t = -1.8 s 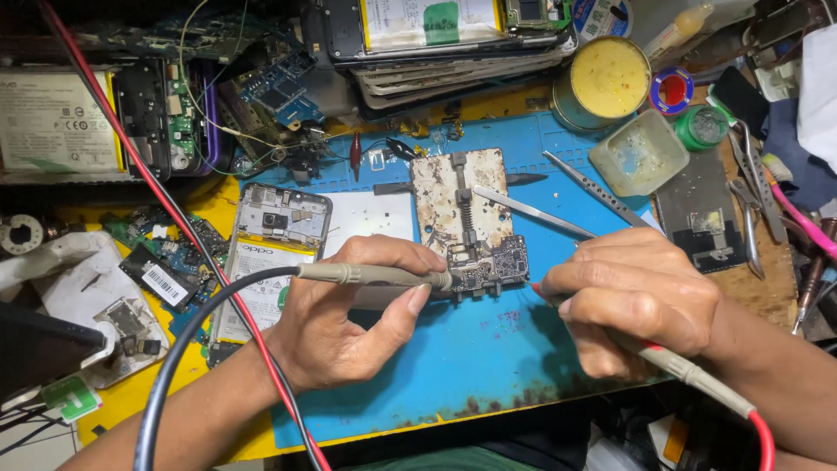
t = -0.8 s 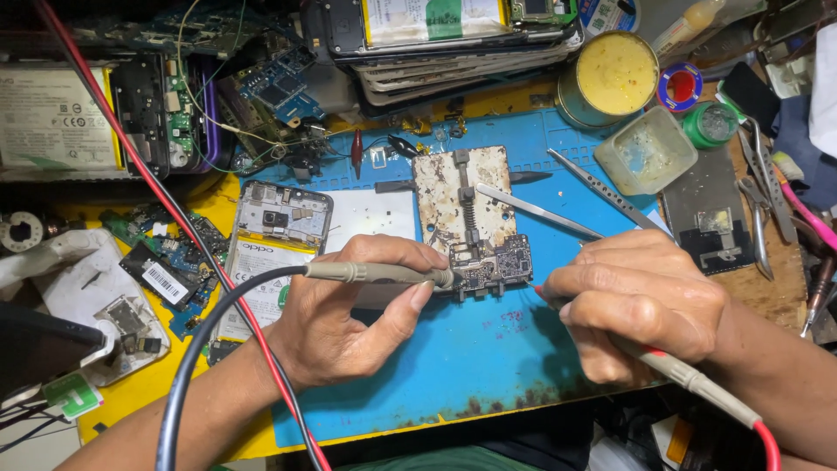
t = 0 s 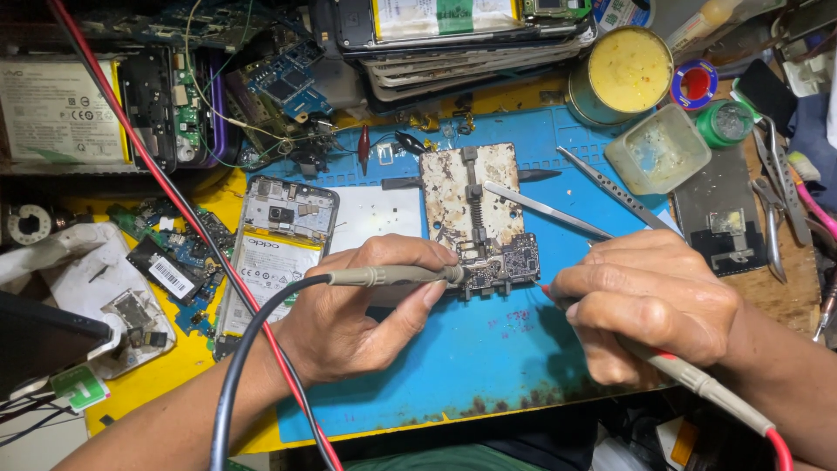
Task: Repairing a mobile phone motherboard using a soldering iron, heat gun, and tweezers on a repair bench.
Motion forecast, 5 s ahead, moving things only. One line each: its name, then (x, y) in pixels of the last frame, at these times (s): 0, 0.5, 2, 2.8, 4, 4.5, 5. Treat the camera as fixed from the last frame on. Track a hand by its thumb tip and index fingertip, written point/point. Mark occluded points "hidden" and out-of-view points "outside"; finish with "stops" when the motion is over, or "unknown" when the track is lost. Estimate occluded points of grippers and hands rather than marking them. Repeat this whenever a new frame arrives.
grey multimeter probe with black lead: (392, 275) (393, 275) (388, 281) (392, 281) (407, 300) (414, 326) (415, 335)
grey multimeter probe with red lead: (664, 360) (664, 360) (664, 361) (664, 361) (662, 360) (662, 360) (690, 377)
left hand: (434, 289)/(437, 264) (433, 288)/(437, 261) (432, 287)/(430, 262) (435, 289)/(433, 267) (452, 298)/(453, 273) (455, 311)/(461, 285) (455, 317)/(459, 291)
right hand: (582, 323)/(578, 309) (582, 325)/(578, 308) (584, 330)/(578, 308) (581, 325)/(575, 311) (580, 326)/(576, 309) (583, 324)/(576, 309) (607, 340)/(605, 316)

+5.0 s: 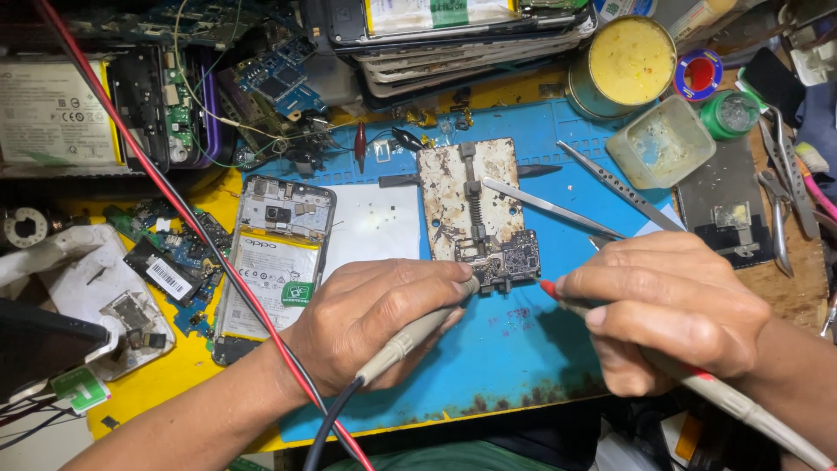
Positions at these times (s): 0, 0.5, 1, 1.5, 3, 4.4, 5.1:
grey multimeter probe with black lead: (413, 335) (395, 337) (393, 334) (409, 337) (410, 332) (412, 335) (405, 336)
grey multimeter probe with red lead: (693, 377) (633, 351) (630, 349) (628, 349) (630, 349) (629, 350) (643, 355)
left hand: (453, 316)/(457, 290) (441, 321)/(439, 296) (447, 319)/(439, 292) (456, 314)/(463, 289) stops
right hand: (608, 340)/(606, 315) (560, 326)/(551, 299) (555, 320)/(550, 297) (556, 322)/(546, 298) (554, 318)/(547, 298) (552, 314)/(546, 298) (564, 323)/(557, 298)

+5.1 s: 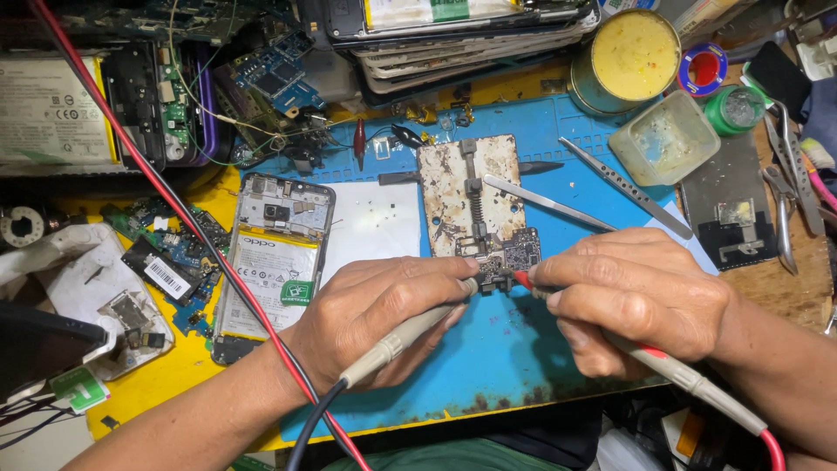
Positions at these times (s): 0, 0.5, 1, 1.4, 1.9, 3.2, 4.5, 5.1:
grey multimeter probe with black lead: (405, 335) (415, 327) (417, 328) (418, 330) (417, 331) (407, 328) (402, 324) (440, 319)
grey multimeter probe with red lead: (647, 355) (638, 354) (634, 352) (634, 353) (635, 353) (670, 370) (665, 367) (680, 364)
left hand: (456, 315)/(464, 290) (459, 308)/(471, 282) (461, 309)/(474, 283) (461, 311)/(473, 285) (461, 310)/(472, 283) (455, 310)/(467, 285) (453, 305)/(461, 279) (490, 297)/(497, 271)
right hand: (567, 321)/(559, 297) (558, 319)/(553, 299) (555, 316)/(549, 300) (555, 316)/(550, 300) (555, 316)/(549, 300) (592, 340)/(572, 309) (589, 333)/(570, 307) (591, 322)/(579, 302)

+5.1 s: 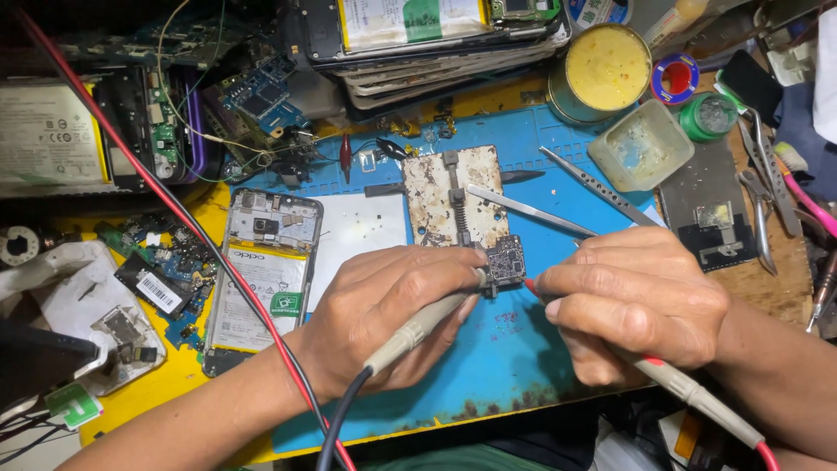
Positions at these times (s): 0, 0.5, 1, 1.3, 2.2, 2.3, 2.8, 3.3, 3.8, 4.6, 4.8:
grey multimeter probe with black lead: (420, 326) (406, 321) (410, 321) (410, 322) (411, 322) (411, 322) (411, 322) (409, 323) (409, 326) (434, 312) (438, 308)
grey multimeter probe with red lead: (649, 364) (636, 361) (628, 360) (618, 356) (638, 363) (644, 364) (641, 359) stops
left hand: (467, 303)/(474, 278) (450, 304)/(457, 282) (455, 304)/(458, 282) (455, 304)/(458, 282) (454, 305)/(458, 283) (455, 304)/(458, 281) (454, 303)/(458, 282) (455, 307)/(458, 282) (455, 307)/(458, 285) (477, 300)/(488, 276) (482, 294)/(493, 270)
right hand: (564, 325)/(554, 306) (555, 325)/(547, 301) (553, 341)/(538, 303) (539, 324)/(531, 303) (566, 336)/(546, 308) (570, 343)/(554, 309) (564, 320)/(549, 304) (564, 315)/(550, 304) (565, 324)/(550, 304) (565, 321)/(550, 308) (562, 318)/(548, 306)

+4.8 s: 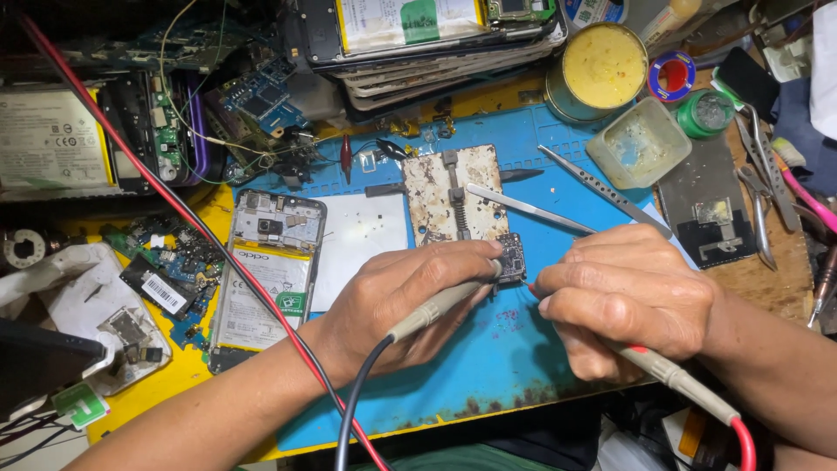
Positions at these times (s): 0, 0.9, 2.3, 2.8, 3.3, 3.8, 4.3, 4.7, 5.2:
grey multimeter probe with black lead: (438, 306) (444, 302) (450, 266) (452, 268) stops
left hand: (482, 292)/(492, 268) (482, 291)/(490, 266) (483, 270)/(490, 248) stops

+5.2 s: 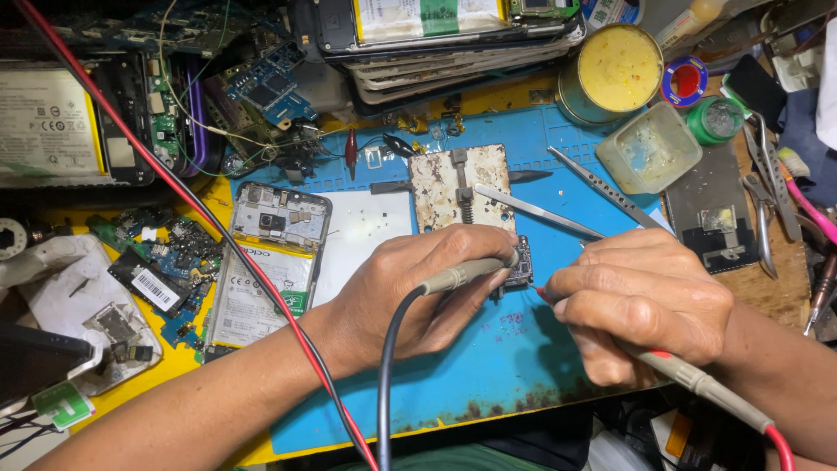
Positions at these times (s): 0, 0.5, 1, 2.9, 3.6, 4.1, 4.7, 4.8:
grey multimeter probe with black lead: (467, 272) (440, 270) (419, 371) hidden hidden hidden hidden hidden
grey multimeter probe with red lead: (658, 357) (686, 388) (545, 441) hidden hidden hidden hidden hidden
worn PCB holder with clamped motherboard: (464, 209) (464, 209) (464, 209) (474, 224) (479, 223) (478, 222) (467, 212) (469, 212)
plain silver tweezers: (538, 212) (538, 212) (538, 212) (538, 212) (555, 212) (543, 163) stops
left hand: (498, 277)/(508, 254) (488, 272)/(492, 247) (485, 334)/(501, 305) unknown
right hand: (578, 319)/(565, 306) (603, 360)/(576, 322) (508, 378)/(518, 362) (506, 296)/(517, 235) (543, 215)/(547, 187) (534, 225)/(536, 203) (512, 280)/(516, 232) (512, 279)/(519, 231)

